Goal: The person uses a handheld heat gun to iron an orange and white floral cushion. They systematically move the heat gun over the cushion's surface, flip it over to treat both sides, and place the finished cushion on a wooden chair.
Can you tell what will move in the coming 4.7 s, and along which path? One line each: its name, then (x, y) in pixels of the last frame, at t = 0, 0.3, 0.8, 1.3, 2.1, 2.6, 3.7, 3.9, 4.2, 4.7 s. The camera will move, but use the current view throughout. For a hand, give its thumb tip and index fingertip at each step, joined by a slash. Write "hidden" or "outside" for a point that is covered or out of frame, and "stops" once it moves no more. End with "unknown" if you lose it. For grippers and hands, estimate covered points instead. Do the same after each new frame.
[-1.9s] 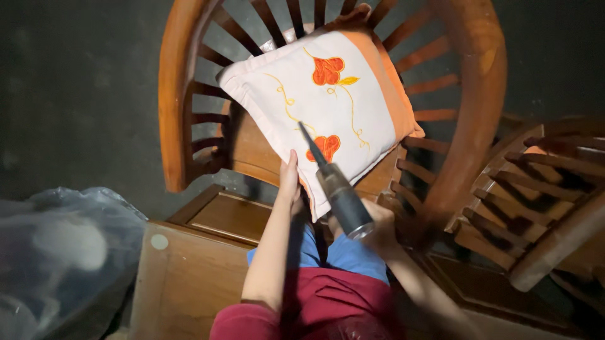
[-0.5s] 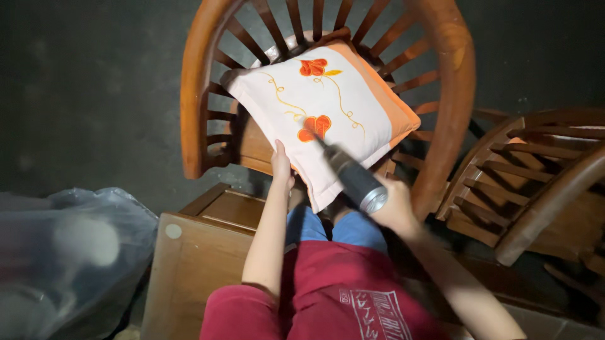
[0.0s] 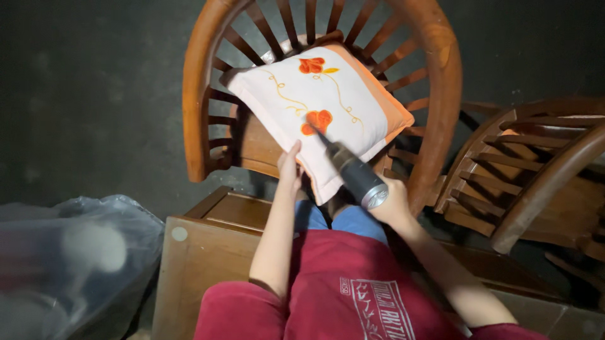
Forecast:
black and silver handheld heat gun: (353, 172) (346, 180) (338, 193) (339, 185) (361, 180) (341, 186) (337, 179) (351, 177) (330, 188) (353, 171)
orange and white floral cushion: (321, 110) (321, 110) (320, 111) (318, 103) (319, 103) (319, 106) (318, 99) (320, 97) (322, 97) (323, 82)
left hand: (297, 143)/(298, 140) (287, 141)/(296, 137) (282, 138)/(293, 133) (290, 134)/(297, 133) (319, 141)/(305, 138) (280, 143)/(301, 138) (289, 132)/(298, 127) (285, 129)/(297, 125) (280, 124)/(296, 121) (292, 104)/(306, 102)
right hand: (360, 194)/(367, 175) (359, 205)/(364, 184) (352, 216)/(357, 198) (347, 211)/(354, 189) (358, 208)/(371, 202) (354, 211)/(359, 188) (346, 211)/(352, 189) (359, 205)/(368, 178) (345, 214)/(350, 195) (352, 203)/(364, 189)

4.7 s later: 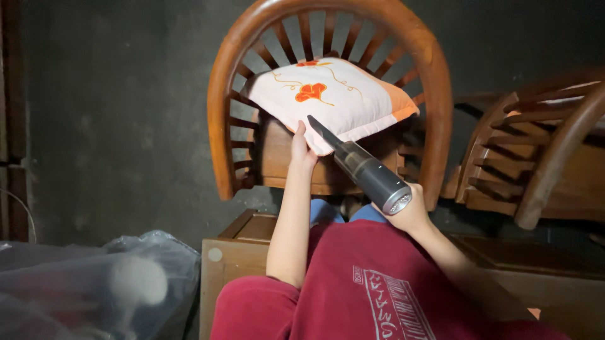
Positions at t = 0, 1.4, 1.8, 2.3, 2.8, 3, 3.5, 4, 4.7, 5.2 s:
black and silver handheld heat gun: (367, 172) (385, 170) (383, 165) (373, 178) (380, 172) (428, 156) (433, 133) (406, 136) (408, 127) (448, 134)
orange and white floral cushion: (326, 97) (331, 85) (333, 87) (335, 87) (335, 88) (335, 94) (327, 124) (322, 129) (325, 132) (343, 128)
left hand: (300, 122)/(313, 118) (318, 107)/(308, 97) (314, 114)/(308, 98) (313, 116)/(308, 99) (317, 123)/(309, 100) (315, 130)/(310, 109) (307, 168)/(292, 160) (347, 142)/(331, 129) (303, 100)/(293, 101) (335, 109)/(333, 114)
right hand: (371, 203)/(381, 187) (379, 198)/(390, 188) (375, 196)/(385, 187) (376, 210)/(385, 195) (381, 202)/(392, 187) (413, 185)/(426, 177) (423, 161)/(430, 158) (406, 165)/(409, 159) (409, 151)/(415, 143) (445, 155)/(452, 147)

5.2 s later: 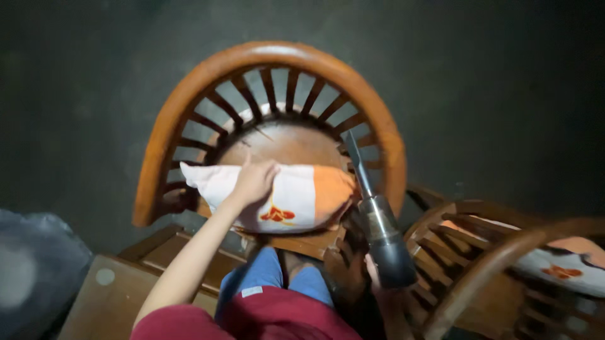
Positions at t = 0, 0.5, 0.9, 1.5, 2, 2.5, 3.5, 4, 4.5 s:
black and silver handheld heat gun: (381, 231) (413, 267) (395, 284) (384, 277) (381, 281) (421, 316) outside outside outside
orange and white floral cushion: (276, 195) (310, 139) (315, 149) (309, 140) (298, 131) (281, 127) (334, 137) stops
orange and white floral cushion: (548, 262) (548, 262) (548, 262) (548, 262) (548, 262) (548, 262) (548, 262) (548, 262) (570, 223)
left hand: (280, 169)/(277, 172) (326, 138)/(330, 129) (304, 111)/(307, 112) (301, 111)/(305, 99) (313, 126)/(319, 115) (360, 190)/(374, 186) (512, 288)/(522, 286) (591, 294)/outside outside
right hand: (372, 252)/(381, 245) (383, 286)/(386, 284) (366, 301)/(375, 299) (355, 293)/(366, 292) (353, 294)/(357, 294) (390, 326)/(396, 326) outside outside outside

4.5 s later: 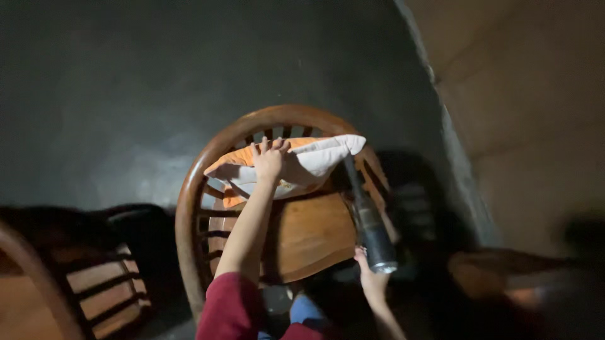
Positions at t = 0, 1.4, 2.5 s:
black and silver handheld heat gun: (372, 227) (207, 197) (106, 286)
orange and white floral cushion: (284, 166) (182, 256) (135, 315)
left hand: (289, 154)/(288, 142) (120, 325)/(127, 318) outside
right hand: (359, 252)/(364, 249) (211, 225)/(209, 213) (136, 310)/(131, 284)

